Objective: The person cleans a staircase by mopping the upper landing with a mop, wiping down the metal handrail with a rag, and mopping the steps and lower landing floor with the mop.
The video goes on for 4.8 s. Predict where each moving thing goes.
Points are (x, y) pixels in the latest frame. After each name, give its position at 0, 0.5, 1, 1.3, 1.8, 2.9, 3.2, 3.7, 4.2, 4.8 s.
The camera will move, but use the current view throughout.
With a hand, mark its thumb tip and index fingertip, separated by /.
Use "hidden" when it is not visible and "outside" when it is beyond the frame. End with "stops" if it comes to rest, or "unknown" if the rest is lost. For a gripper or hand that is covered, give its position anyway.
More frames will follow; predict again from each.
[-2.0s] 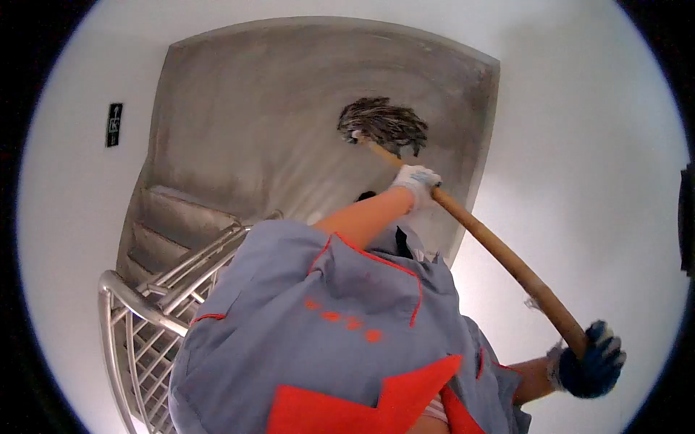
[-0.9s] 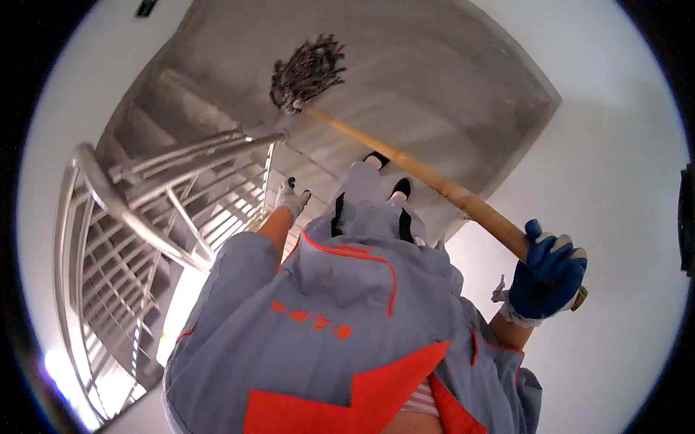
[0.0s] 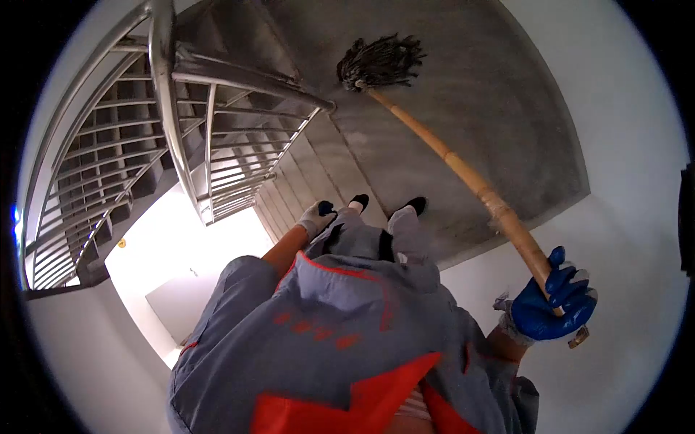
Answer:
string mop with bamboo handle: (434, 143) (391, 153) (299, 185) (345, 216) (401, 312) (358, 250) (347, 216) (344, 209) (353, 293) (341, 318)
left hand: (334, 214)/(329, 205) (352, 171)/(351, 149) (338, 168)/(344, 137) (369, 185)/(375, 174) (418, 291)/(426, 287) (365, 222)/(368, 213) (345, 189)/(352, 179) (345, 175)/(352, 167) (369, 269)/(377, 267) (349, 310)/(353, 307)
right hand: (587, 304)/(570, 293) (483, 280)/(493, 283) (338, 380)/(331, 362) (345, 386)/(338, 374) outside/(318, 426) (377, 393)/(369, 384) (348, 295)/(356, 288) (344, 269)/(344, 269) (320, 357)/(321, 354) (292, 380)/(293, 376)

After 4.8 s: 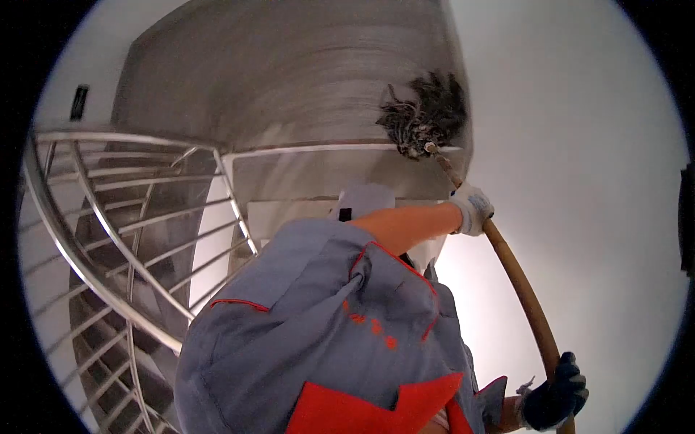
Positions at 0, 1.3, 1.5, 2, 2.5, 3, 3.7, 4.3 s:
string mop with bamboo handle: (489, 228) (440, 290) (451, 305) (435, 342) (271, 303) (279, 199) (257, 172) (290, 157)
left hand: (480, 227)/(478, 218) (436, 281)/(435, 271) (481, 363)/(478, 353) (491, 407)/(490, 392) outside/(419, 399) (74, 318)/(66, 325) (74, 310)/(84, 304) (75, 305)/(84, 299)
right hand: (571, 405)/(563, 398) outside unknown

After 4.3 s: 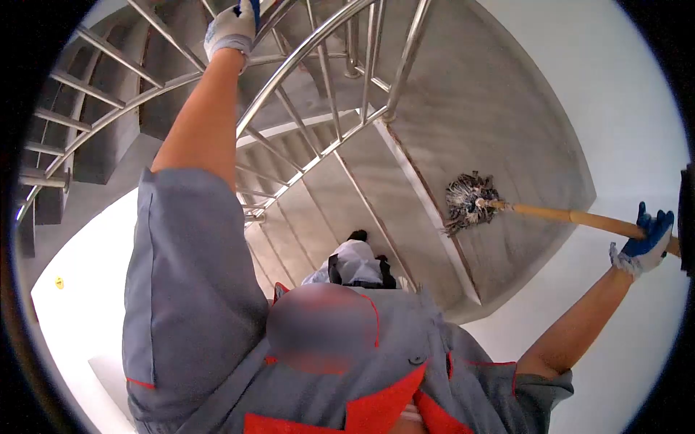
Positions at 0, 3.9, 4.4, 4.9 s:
string mop with bamboo handle: (548, 214) hidden hidden (522, 214)

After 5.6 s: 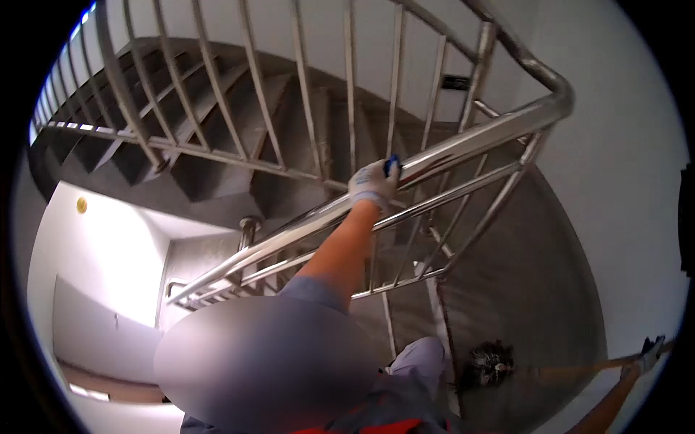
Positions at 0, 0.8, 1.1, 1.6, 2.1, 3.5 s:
string mop with bamboo handle: (554, 373) (561, 375) (568, 376) (574, 375) (573, 375) hidden

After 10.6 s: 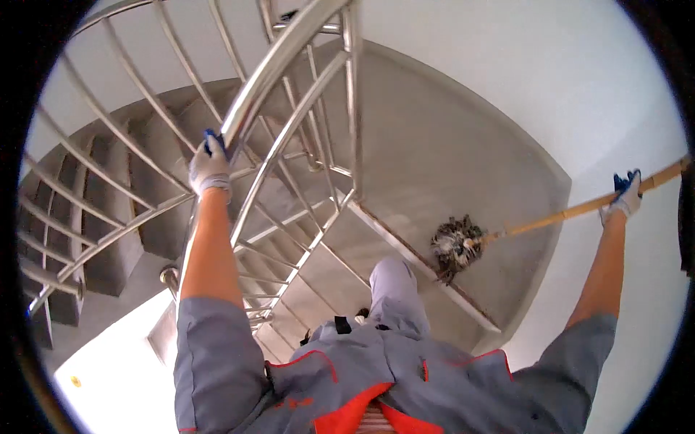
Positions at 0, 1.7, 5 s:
string mop with bamboo handle: (532, 226) (518, 230) (514, 246)
right hand: (637, 170)/(632, 169) (634, 170)/(628, 169) (653, 236)/(646, 234)

